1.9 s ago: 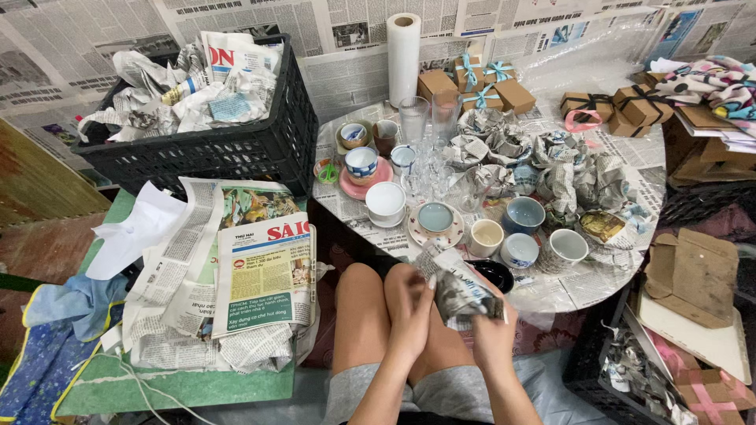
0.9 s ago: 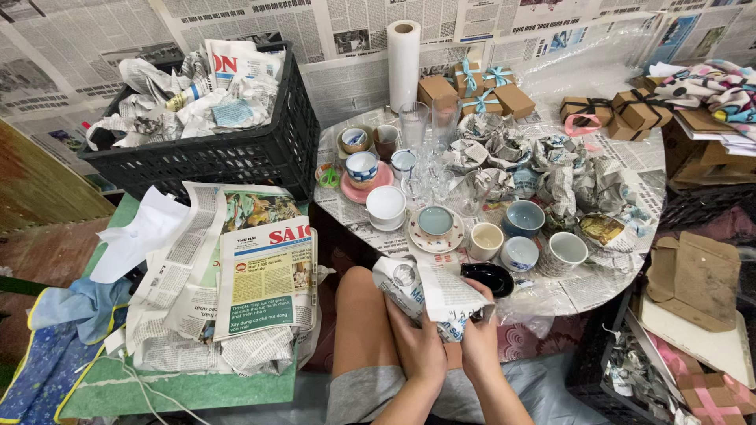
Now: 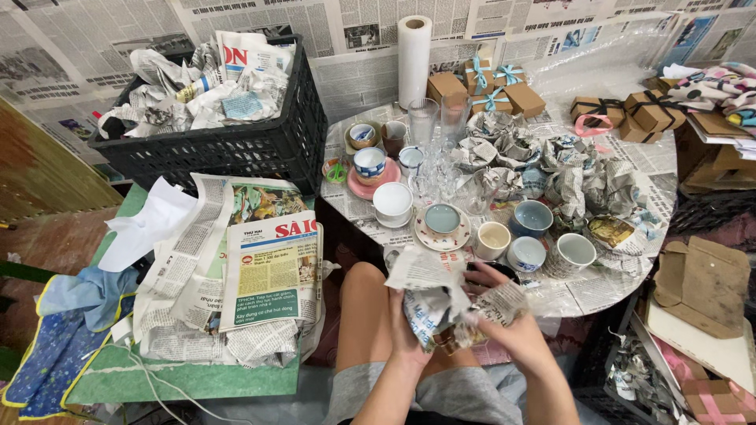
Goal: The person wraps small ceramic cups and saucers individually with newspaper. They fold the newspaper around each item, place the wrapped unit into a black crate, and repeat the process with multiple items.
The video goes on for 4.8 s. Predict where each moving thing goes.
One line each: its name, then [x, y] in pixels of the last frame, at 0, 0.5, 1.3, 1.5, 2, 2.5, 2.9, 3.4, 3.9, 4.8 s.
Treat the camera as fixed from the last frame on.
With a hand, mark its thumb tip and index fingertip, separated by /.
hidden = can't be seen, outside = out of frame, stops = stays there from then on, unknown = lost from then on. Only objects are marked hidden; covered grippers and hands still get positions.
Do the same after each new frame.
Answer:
blue ceramic cup: hidden hidden [429, 298] [425, 296] [398, 289] [324, 225] [350, 232] [434, 209] [523, 171] [552, 199]
newspaper sheet with red and blue masthead: [449, 300] [447, 300] [493, 271] [508, 264] [526, 256] [453, 247] [475, 210] [629, 219] [668, 254] [656, 269]
left hand: [398, 285]/[428, 272] [409, 291]/[433, 278] [409, 288]/[436, 287] [406, 285]/[435, 285] [382, 283]/[401, 274] [313, 225]/[314, 212] [332, 223]/[352, 220] [445, 223]/[426, 196] [515, 195]/[517, 155] [531, 218]/[547, 200]
right hand: [469, 318]/[479, 265] [484, 292]/[477, 278] [542, 252]/[541, 244] [561, 250]/[560, 241] [604, 244]/[607, 225] [502, 253]/[491, 251] [524, 215]/[512, 201] [677, 254]/[663, 233] [718, 282]/[703, 257] [711, 293]/[696, 274]

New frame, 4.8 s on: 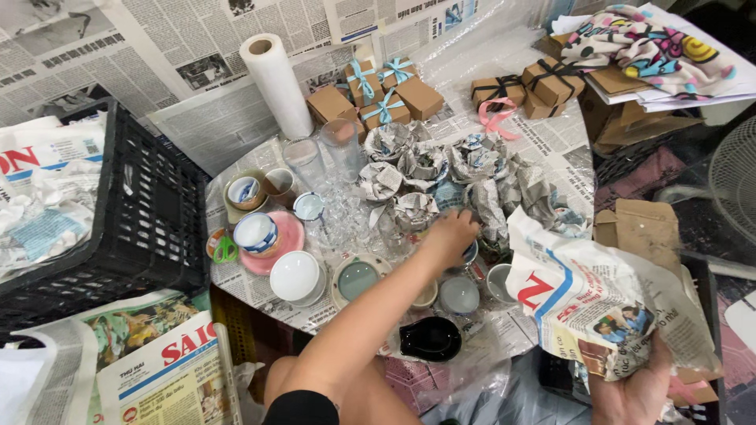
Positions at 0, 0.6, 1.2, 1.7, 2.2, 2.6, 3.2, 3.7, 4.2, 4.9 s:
blue ceramic cup: [472, 227] [466, 234] [459, 242] stops
newspaper sheet with red and blue masthead: [597, 301] [585, 286] [429, 368] [365, 340] [351, 379] [354, 360] [362, 356] [377, 385] [358, 381] [358, 377]
left hand: [456, 255]/[468, 231] [477, 255]/[484, 226] [376, 338]/[380, 295] [323, 339]/[322, 330] [281, 351]/[294, 330] [290, 350]/[275, 329] [311, 365]/[279, 353] [335, 374]/[331, 349] [334, 378]/[316, 336] [320, 367]/[330, 358]
right hand: [660, 329]/[638, 300] [646, 318]/[627, 295] [467, 303]/[473, 274] [401, 328]/[396, 314] [422, 342]/[387, 342] [424, 348]/[410, 311] [398, 360]/[397, 341] [413, 367]/[404, 337] [413, 382]/[375, 378] [393, 360]/[386, 351]

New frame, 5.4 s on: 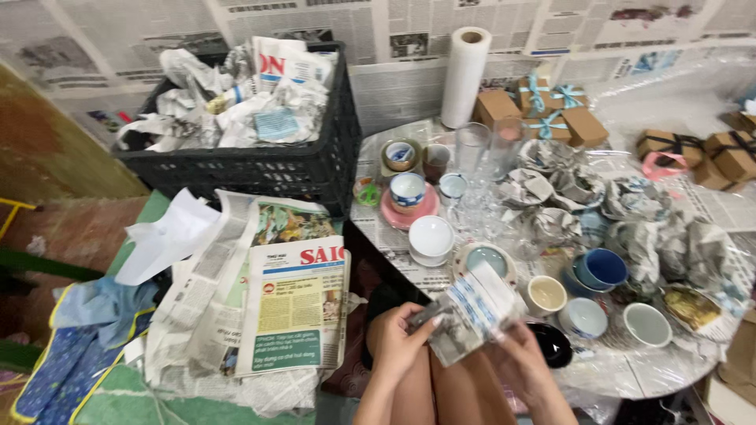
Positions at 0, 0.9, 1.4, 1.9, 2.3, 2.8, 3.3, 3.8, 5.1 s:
newspaper sheet with red and blue masthead: [468, 313] [288, 112] [296, 121] [299, 113] stops
newspaper sheet with yellow photo: [695, 311] [695, 311] [695, 311] [695, 311] [695, 311] [674, 305] [691, 308] [625, 335] [483, 317]
left hand: [436, 323]/[433, 317] [293, 137]/[292, 142] [307, 143]/[291, 151] [331, 156]/[324, 135] [505, 255]/[513, 236] [657, 329]/[662, 310] [652, 327]/[652, 309] [631, 344]/[620, 299] [464, 329]/[463, 300]
right hand: [498, 334]/[496, 312] [308, 125]/[290, 84] [296, 108]/[292, 100] [367, 159]/[356, 148] [592, 253]/[592, 243] [662, 319]/[719, 300] [689, 326]/[734, 312] [664, 350]/[634, 339] [497, 327]/[512, 299]

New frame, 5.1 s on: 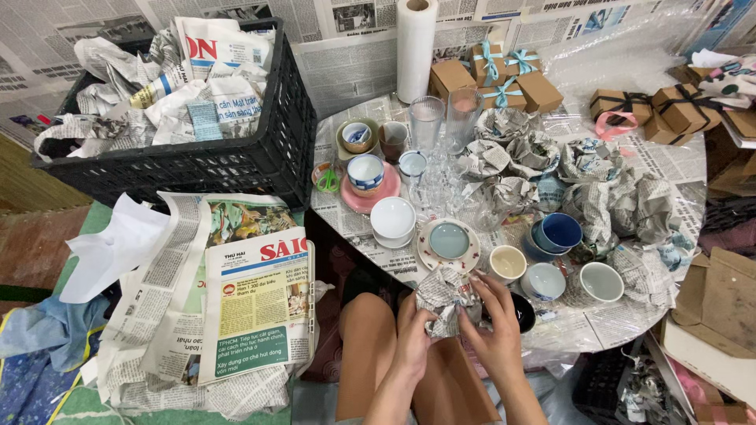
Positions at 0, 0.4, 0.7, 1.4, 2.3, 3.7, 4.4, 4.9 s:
newspaper sheet with yellow photo: [449, 300] [455, 304] [464, 305] [438, 309] [454, 308] [405, 302] [395, 306] [385, 277]
small white ceramic bowl: hidden hidden hidden [449, 300] [476, 293] [397, 217] stops
left hand: [431, 314]/[429, 285] [434, 327]/[426, 285] [449, 314]/[435, 288] [406, 305]/[420, 294] [455, 336]/[422, 282] [382, 313]/[379, 295] [375, 316]/[372, 297] [370, 299]/[351, 282]
right hand: [460, 311]/[472, 282] [486, 291]/[486, 290] [503, 283]/[497, 281] [484, 307]/[490, 307] [487, 293]/[493, 289] [413, 209]/[422, 204] [409, 212]/[413, 202] [441, 275]/[435, 243]

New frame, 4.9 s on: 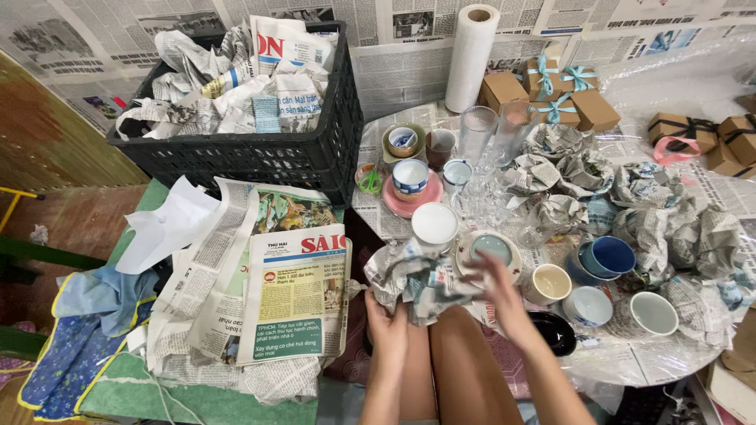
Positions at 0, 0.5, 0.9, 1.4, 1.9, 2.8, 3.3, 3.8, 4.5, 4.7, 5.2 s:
newspaper sheet with yellow photo: [419, 280] [460, 292] [485, 301] [485, 315] [480, 306] [462, 306] [484, 288] [491, 332] [502, 325] [499, 318] [505, 302]
left hand: [404, 300]/[386, 281] [433, 301]/[415, 290] [442, 314]/[424, 306] [430, 316]/[426, 301] [423, 299]/[424, 298] [401, 293]/[404, 290] [428, 303]/[425, 302] [456, 323]/[443, 275] [478, 327]/[470, 286] [477, 322]/[467, 282] [439, 273]/[427, 255]
right hand: [482, 283]/[476, 250] [499, 309]/[490, 307] [509, 323]/[520, 297] [517, 329]/[514, 311] [509, 333]/[540, 288] [514, 351]/[514, 337] [524, 314]/[533, 294] [512, 329]/[503, 305] [536, 313]/[527, 278] [504, 334]/[513, 299] [515, 312]/[513, 298]

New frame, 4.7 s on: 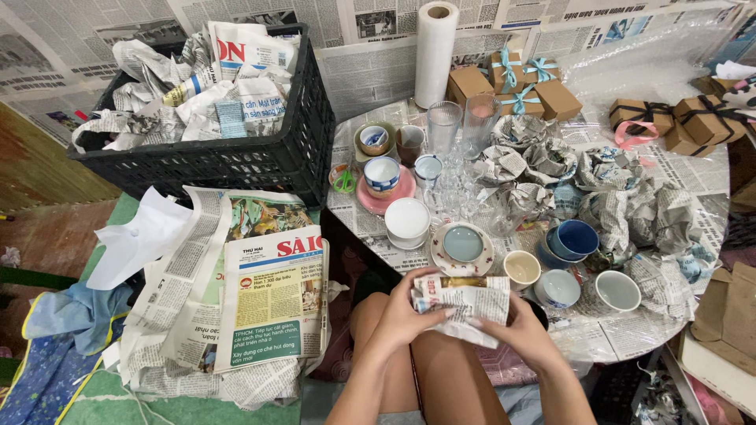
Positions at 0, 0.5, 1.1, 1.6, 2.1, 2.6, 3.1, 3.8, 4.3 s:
newspaper sheet with yellow photo: [463, 305] [470, 288] [400, 289] [311, 199] [225, 85] [254, 94] [240, 99] stops
left hand: [448, 311]/[437, 273] [408, 266]/[397, 250] [383, 292]/[404, 277] [300, 210]/[274, 189] [225, 93]/[211, 63] [270, 142]/[261, 110] [261, 122]/[248, 104] [528, 276]/[539, 258] [556, 306]/[567, 301]
right hand: [476, 321]/[484, 287] [486, 299]/[484, 285] [407, 315]/[413, 279] [366, 243]/[388, 205] [446, 229]/[452, 209] [589, 232]/[594, 223] [681, 262]/[691, 253] [669, 233]/[715, 222] [662, 225]/[691, 219]

